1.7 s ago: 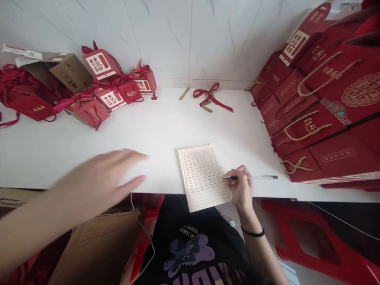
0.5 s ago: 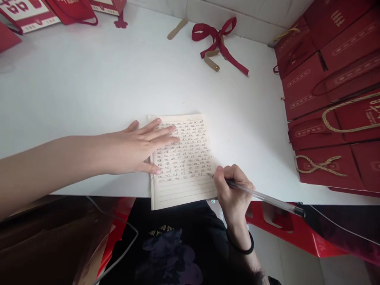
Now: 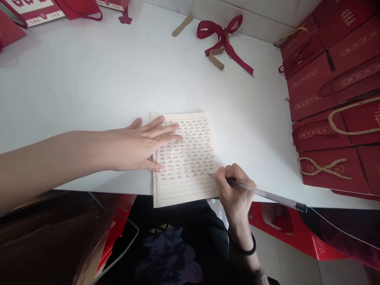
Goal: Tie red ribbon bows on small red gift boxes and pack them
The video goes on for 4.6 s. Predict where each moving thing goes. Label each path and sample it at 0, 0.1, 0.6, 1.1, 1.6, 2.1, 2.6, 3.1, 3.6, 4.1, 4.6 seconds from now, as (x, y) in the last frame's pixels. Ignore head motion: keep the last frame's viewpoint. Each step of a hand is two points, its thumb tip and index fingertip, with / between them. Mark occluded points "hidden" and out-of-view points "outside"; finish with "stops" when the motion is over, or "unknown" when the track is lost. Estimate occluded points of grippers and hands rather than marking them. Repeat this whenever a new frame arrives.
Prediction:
clear pen with black grip: (260, 192) (263, 192) (265, 196) (291, 174) (231, 94) (218, 93) (187, 95) (142, 59) (142, 67) (145, 68) (148, 63)
small red gift box with ribbon bow: (9, 28) (9, 28) (9, 28) (9, 28) (9, 28) outside (111, 106) (128, 116) (128, 116) (122, 115) (119, 116)
left hand: (162, 165)/(180, 139) (163, 165)/(180, 139) (162, 168)/(180, 139) (157, 177)/(180, 140) (33, 40)/outside outside (48, 111)/(33, 53) outside/(46, 110) (14, 71)/(39, 107) (31, 104)/(30, 133) (34, 114)/(49, 119)
right hand: (222, 169)/(232, 186) (223, 170)/(232, 187) (227, 172)/(237, 190) (243, 131)/(224, 140) (217, 73)/(214, 94) (207, 71)/(208, 94) (159, 61)/(172, 83) (100, 41)/(128, 60) (105, 64)/(121, 58) (129, 73)/(121, 57) (109, 49)/(130, 64)

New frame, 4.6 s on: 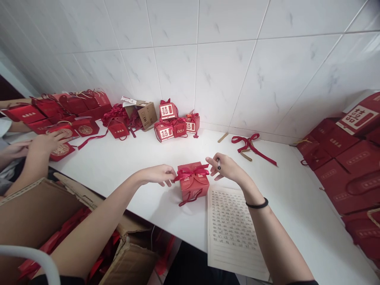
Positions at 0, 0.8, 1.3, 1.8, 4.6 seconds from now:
clear pen with black grip: (218, 165) (210, 175) (210, 175) (237, 168) (325, 275)
left hand: (179, 181)/(176, 182) (186, 169)/(182, 173) (184, 173)/(181, 170) (185, 175)/(183, 158) unknown
right hand: (205, 160)/(211, 164) (209, 172)/(207, 169) (211, 174)/(208, 171) (233, 169)/(237, 169) (304, 242)/(282, 239)

